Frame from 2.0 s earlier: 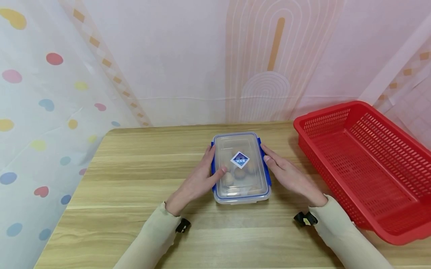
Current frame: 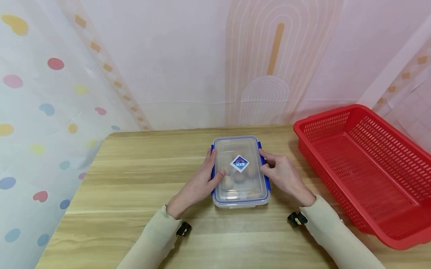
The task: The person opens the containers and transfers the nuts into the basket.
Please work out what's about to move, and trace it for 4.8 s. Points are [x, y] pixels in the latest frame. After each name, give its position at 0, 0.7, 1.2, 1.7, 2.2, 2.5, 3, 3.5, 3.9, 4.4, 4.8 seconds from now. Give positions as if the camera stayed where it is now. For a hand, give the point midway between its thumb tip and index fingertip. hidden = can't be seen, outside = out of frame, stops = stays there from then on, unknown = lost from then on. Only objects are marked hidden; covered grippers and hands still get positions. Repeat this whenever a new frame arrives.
left hand: [210, 159] [209, 158] [209, 158] [209, 158] [206, 156] [200, 156] [199, 158] [202, 159] stops
right hand: [251, 158] [254, 159] [256, 158] [251, 158] [248, 157] [244, 159] [239, 165] stops

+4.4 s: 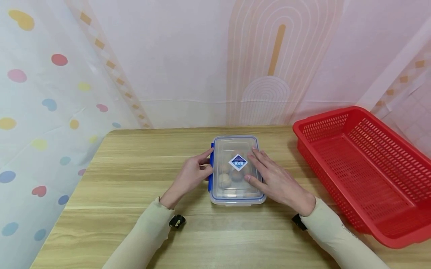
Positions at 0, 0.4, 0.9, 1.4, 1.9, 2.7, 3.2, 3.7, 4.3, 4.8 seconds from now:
left hand: [203, 158] [204, 158] [200, 162] [200, 162] [202, 162] [205, 164] [207, 166] [206, 166] [205, 165] [203, 163]

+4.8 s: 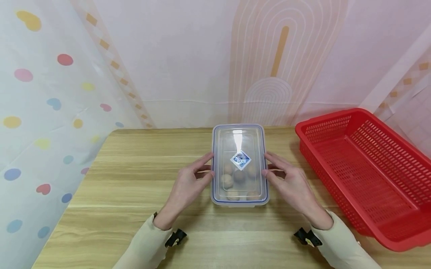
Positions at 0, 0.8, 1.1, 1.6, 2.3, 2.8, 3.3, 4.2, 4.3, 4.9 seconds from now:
clear plastic lid with blue seal: [240, 164] [243, 149] [244, 147] [245, 147] [244, 149] [244, 156] [243, 155] [236, 156] [235, 156] [224, 159]
left hand: [205, 163] [203, 151] [204, 151] [207, 152] [207, 153] [204, 152] [202, 153] [195, 154] [194, 154] [183, 159]
right hand: [253, 163] [260, 152] [262, 150] [262, 154] [263, 157] [262, 155] [261, 155] [257, 155] [256, 155] [244, 157]

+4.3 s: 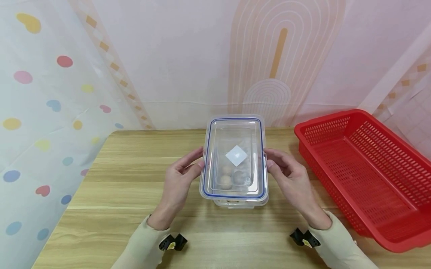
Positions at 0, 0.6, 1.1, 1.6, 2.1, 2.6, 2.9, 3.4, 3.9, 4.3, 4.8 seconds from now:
clear plastic lid with blue seal: [234, 157] [223, 160] [210, 163] [196, 167] [185, 168] [171, 170] [166, 172] [160, 179] [157, 183] [159, 186] [159, 188]
left hand: [193, 155] [182, 160] [169, 162] [158, 166] [147, 167] [135, 170] [131, 170] [126, 173] [126, 176] [128, 182] [128, 182]
right hand: [255, 156] [243, 158] [229, 162] [215, 167] [203, 169] [188, 172] [181, 174] [174, 182] [171, 186] stops

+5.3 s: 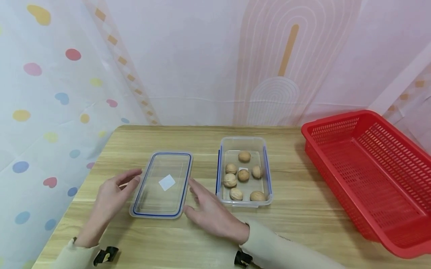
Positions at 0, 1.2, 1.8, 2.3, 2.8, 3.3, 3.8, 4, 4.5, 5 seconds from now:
left hand: [132, 172] [168, 168] [201, 173] [213, 173] [217, 173] stops
right hand: [176, 189] [213, 186] [231, 177] [233, 175] [232, 172] [229, 173] [230, 175] [230, 176] [231, 174] [235, 175]

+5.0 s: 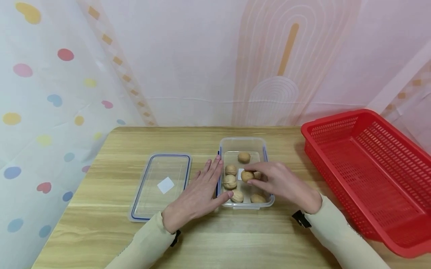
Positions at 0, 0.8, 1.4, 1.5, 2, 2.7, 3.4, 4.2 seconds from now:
walnut: [248, 176] [263, 181] [291, 181] [296, 181] [321, 185] [361, 169] [353, 146] [338, 146]
right hand: [235, 176] [251, 180] [280, 181] [283, 182] [309, 186] [347, 168] [343, 146] [322, 146]

